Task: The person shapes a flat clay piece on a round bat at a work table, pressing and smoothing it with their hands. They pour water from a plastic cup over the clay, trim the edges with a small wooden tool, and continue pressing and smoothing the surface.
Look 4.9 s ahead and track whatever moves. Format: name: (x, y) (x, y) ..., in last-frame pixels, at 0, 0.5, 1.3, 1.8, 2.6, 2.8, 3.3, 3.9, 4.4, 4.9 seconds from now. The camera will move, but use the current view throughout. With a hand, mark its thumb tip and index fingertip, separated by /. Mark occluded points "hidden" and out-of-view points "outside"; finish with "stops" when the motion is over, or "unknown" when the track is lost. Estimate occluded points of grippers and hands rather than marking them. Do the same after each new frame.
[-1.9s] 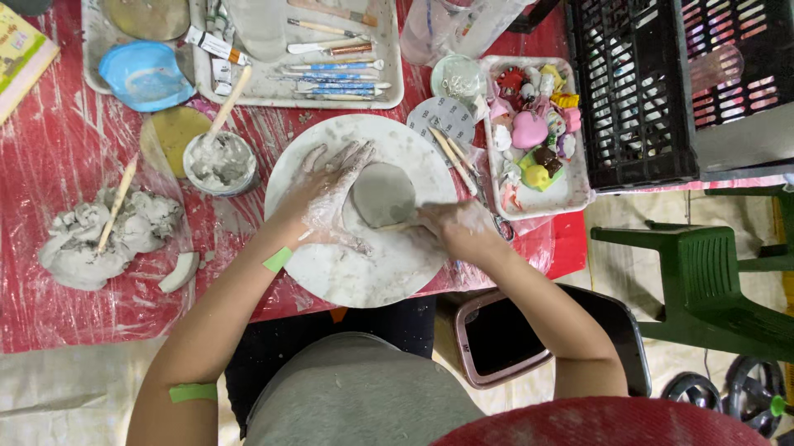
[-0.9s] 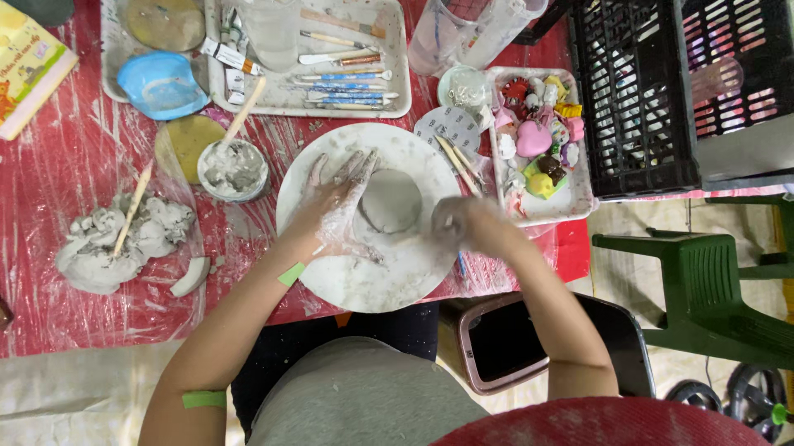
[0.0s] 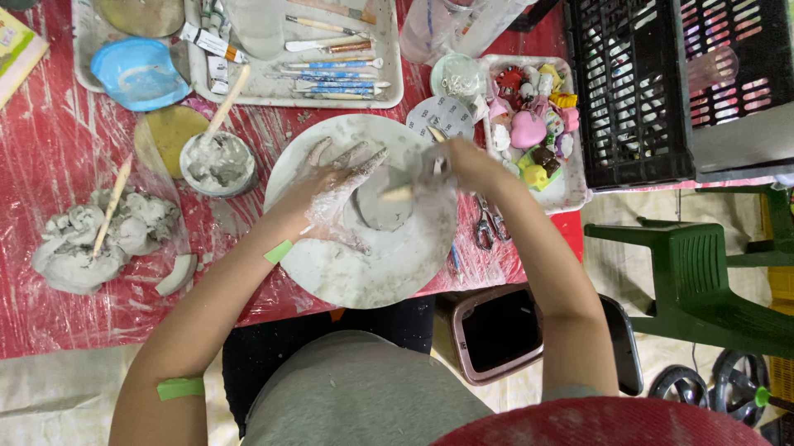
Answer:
flat gray clay disc: (385, 198) (371, 190) (357, 207) (356, 207) (364, 204) (362, 202) (359, 206) (359, 208) (362, 208) (368, 218)
wooden clay trimming knife: (413, 190) (431, 206) (396, 154) (396, 154) (396, 154) (401, 149) (418, 263) (387, 231) (391, 254) (396, 277)
round white pottery bat: (361, 212) (361, 212) (371, 214) (373, 212) (372, 211) (372, 210) (374, 212) (375, 212) (376, 210) (379, 208)
left hand: (359, 258)/(381, 153) (377, 262)/(336, 167) (358, 248)/(335, 166) (357, 258)/(321, 155) (366, 237)/(332, 154) (360, 247)/(323, 155) (364, 253)/(342, 167) (353, 245)/(347, 175) (357, 230)/(331, 169) (335, 198)/(323, 155)
right hand: (427, 185)/(428, 176) (444, 212)/(451, 204) (362, 229)/(364, 180) (358, 208)/(356, 171) (398, 150)/(398, 113) (410, 153)/(413, 138) (433, 268)/(427, 257) (407, 247)/(409, 234) (413, 263)/(412, 251) (418, 276)/(408, 271)

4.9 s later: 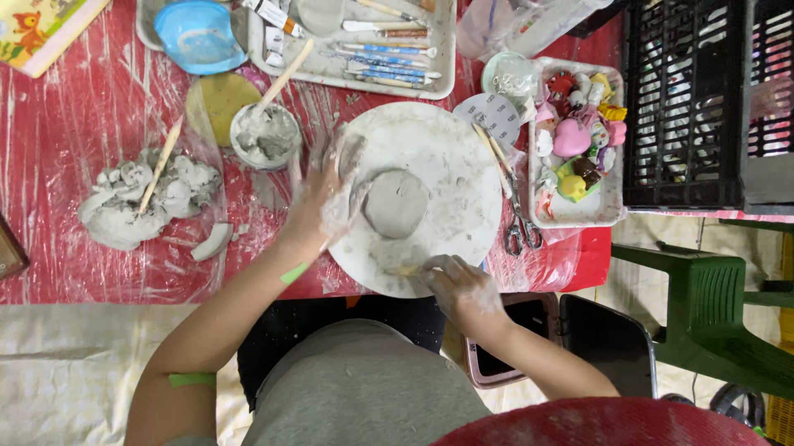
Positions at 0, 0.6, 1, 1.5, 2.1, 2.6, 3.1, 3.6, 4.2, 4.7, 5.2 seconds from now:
flat gray clay disc: (396, 203) (396, 203) (400, 211) (413, 214) stops
wooden clay trimming knife: (417, 270) (422, 274) (413, 244) (447, 204) (416, 186) (419, 178) (423, 169) (426, 162) (431, 158) (468, 145) (447, 187)
round white pottery bat: (408, 199) (408, 197) (406, 194) (401, 196) (404, 196) (400, 199) (402, 198) (401, 202) (399, 204) (394, 205) (388, 209)
left hand: (365, 184)/(359, 139) (372, 193)/(363, 153) (388, 227)/(391, 168) (396, 260)/(385, 175) (382, 241)/(352, 155) (360, 186)/(359, 143) (369, 242)/(349, 175) (361, 228)/(340, 153) (353, 244)/(352, 191) (367, 236)/(364, 161) (401, 250)/(387, 163)
right hand: (437, 272)/(428, 266) (440, 268)/(435, 268) (424, 264)/(426, 254) (454, 220)/(452, 209) (440, 186)/(428, 173) (451, 174)/(437, 154) (444, 178)/(445, 175) (439, 164)/(440, 145) (459, 164)/(455, 147) (465, 166)/(455, 151) (466, 195)/(462, 177)

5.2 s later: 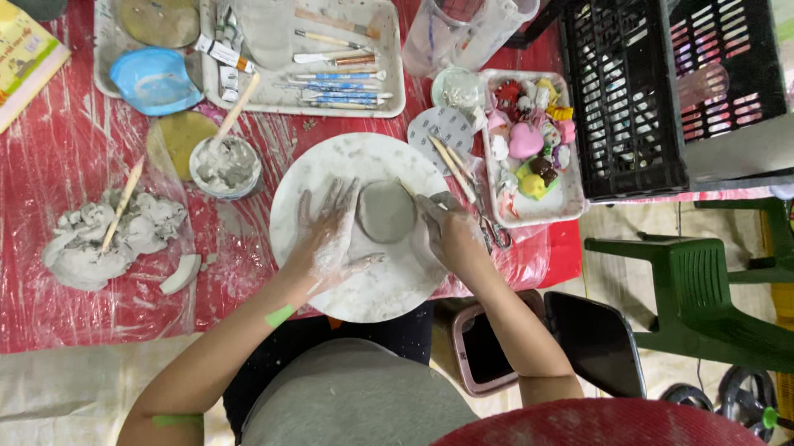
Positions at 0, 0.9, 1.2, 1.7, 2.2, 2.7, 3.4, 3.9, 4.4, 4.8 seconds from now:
wooden clay trimming knife: (419, 199) (430, 179) (412, 173) (408, 180) (428, 172) (415, 180) (421, 191) stops
left hand: (381, 266)/(356, 182) (376, 258)/(354, 162) (376, 265)/(346, 172) (363, 252)/(353, 166) (362, 254)/(360, 173) (373, 269)/(380, 198) (368, 269)/(371, 189) (349, 227)/(359, 204) (294, 221)/(299, 172) (298, 221)/(305, 204)
right hand: (439, 205)/(432, 189) (436, 205)/(430, 180) (429, 201)/(427, 172) (422, 191)/(403, 180) (437, 192)/(427, 184) (421, 212)/(421, 182) (417, 244)/(397, 173) (407, 245)/(414, 180) (408, 208)/(421, 164) (435, 205)/(418, 192)

